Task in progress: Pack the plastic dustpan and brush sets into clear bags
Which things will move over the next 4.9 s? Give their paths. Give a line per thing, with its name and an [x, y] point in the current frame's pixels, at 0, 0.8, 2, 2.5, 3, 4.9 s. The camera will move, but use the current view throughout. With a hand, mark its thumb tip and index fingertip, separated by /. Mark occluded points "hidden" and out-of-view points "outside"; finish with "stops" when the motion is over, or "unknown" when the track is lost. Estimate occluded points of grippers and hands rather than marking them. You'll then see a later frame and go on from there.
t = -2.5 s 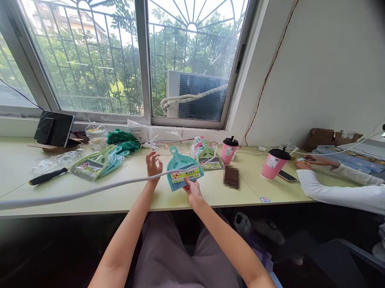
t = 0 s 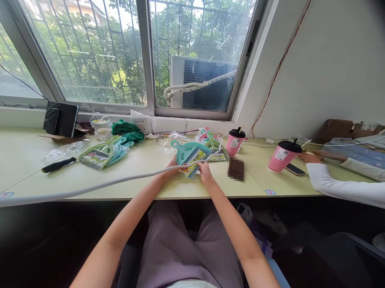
teal dustpan and brush set: [192, 155] [193, 154] [196, 161] [189, 165] [190, 167] [193, 170]
clear plastic bag: [170, 143] [172, 141] [176, 155] [172, 166] [178, 166] [193, 170]
left hand: [188, 166]/[186, 155] [184, 159]/[186, 152] [171, 150]/[178, 147] [167, 150]/[179, 153] [177, 162]/[177, 158] [194, 172]/[196, 167]
right hand: [195, 163]/[198, 159] [196, 161]/[200, 156] [204, 165]/[204, 158] [198, 165]/[201, 152] [199, 167]/[198, 161] [193, 169]/[194, 162]

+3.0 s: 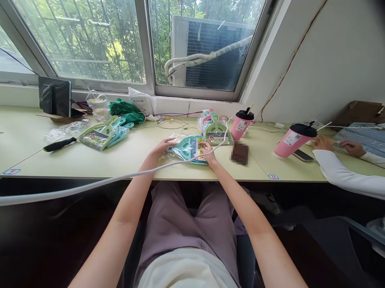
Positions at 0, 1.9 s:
clear plastic bag: [179, 147] [190, 152]
left hand: [178, 143]/[178, 140] [195, 154]/[197, 150]

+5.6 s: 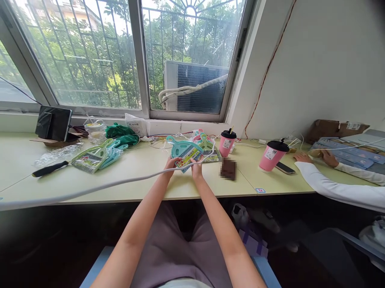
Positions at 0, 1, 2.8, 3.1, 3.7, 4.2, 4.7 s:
teal dustpan and brush set: [186, 154] [198, 150] [193, 154] stops
clear plastic bag: [184, 151] [198, 147] [193, 152] stops
left hand: [183, 158]/[181, 153] [193, 165]/[193, 163] [188, 160]/[184, 157] [188, 160]/[183, 158] [187, 161]/[183, 157] stops

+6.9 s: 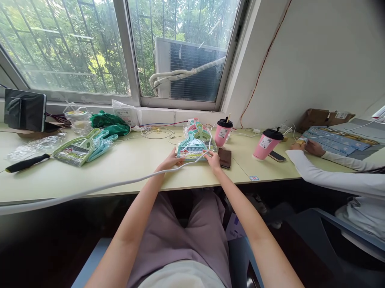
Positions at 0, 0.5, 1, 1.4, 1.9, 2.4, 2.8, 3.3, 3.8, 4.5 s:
teal dustpan and brush set: [192, 147] [192, 148] [190, 148] [192, 148] [190, 152] [198, 142] stops
clear plastic bag: [192, 146] [192, 148] [190, 147] [192, 147] [190, 151] [198, 141] stops
left hand: [186, 160]/[184, 148] [184, 152]/[183, 153] [184, 152]/[180, 152] [184, 156]/[181, 153] [184, 152]/[182, 152] [173, 147]/[172, 146] [179, 152]/[180, 154] [179, 152]/[180, 156] [178, 154]/[179, 154] [87, 164]/[81, 165]

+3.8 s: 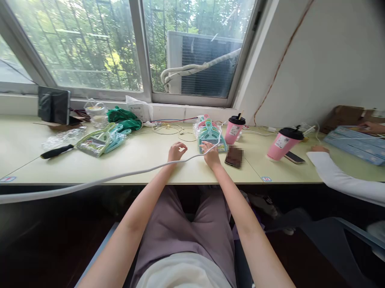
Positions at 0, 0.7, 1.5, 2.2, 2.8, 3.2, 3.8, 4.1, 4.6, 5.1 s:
light green dustpan: [94, 142] [94, 143] [178, 153] [175, 150] [177, 151] [176, 150] [175, 151] stops
green brush with grey bristles: [96, 141] [96, 142] [177, 151] [175, 149] [177, 149] [176, 149] [175, 150] stops
clear plastic bag: [94, 142] [94, 143] [176, 152] stops
colorful label card: [91, 146] [90, 147] [138, 152] [178, 157] [177, 157] [177, 156] [173, 158] [171, 159] [171, 158] [176, 158]
left hand: [186, 149]/[187, 150] [103, 155]/[98, 156] [191, 160]/[193, 156] [177, 157]/[179, 156] [173, 146]/[176, 155] [175, 148]/[174, 154] [168, 177]/[179, 160] [164, 146]/[162, 145] [165, 147]/[161, 153] [169, 147]/[165, 150]
right hand: [206, 150]/[199, 146] [205, 154]/[199, 155] [193, 154]/[188, 152] [187, 156]/[186, 156] [187, 156]/[185, 158] [188, 166]/[187, 167] [182, 164]/[179, 164] [184, 164]/[183, 166] [178, 161]/[178, 165] [175, 161]/[174, 164]

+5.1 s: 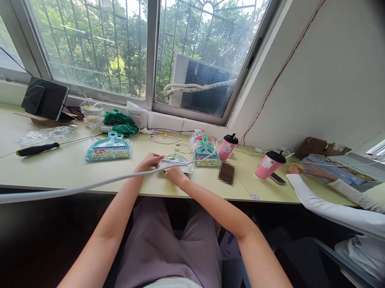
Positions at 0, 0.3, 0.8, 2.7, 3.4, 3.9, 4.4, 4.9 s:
green brush with grey bristles: [176, 162] [174, 162] [177, 161] hidden [181, 165] [174, 166] [206, 176] [205, 179]
clear plastic bag: [176, 162] [173, 162] [173, 158] [147, 154] stops
colorful label card: [174, 168] [172, 166] [178, 168] hidden [201, 166] [210, 176] hidden hidden
right hand: [172, 172]/[171, 175] [173, 171]/[173, 173] [185, 173]/[179, 169] unknown

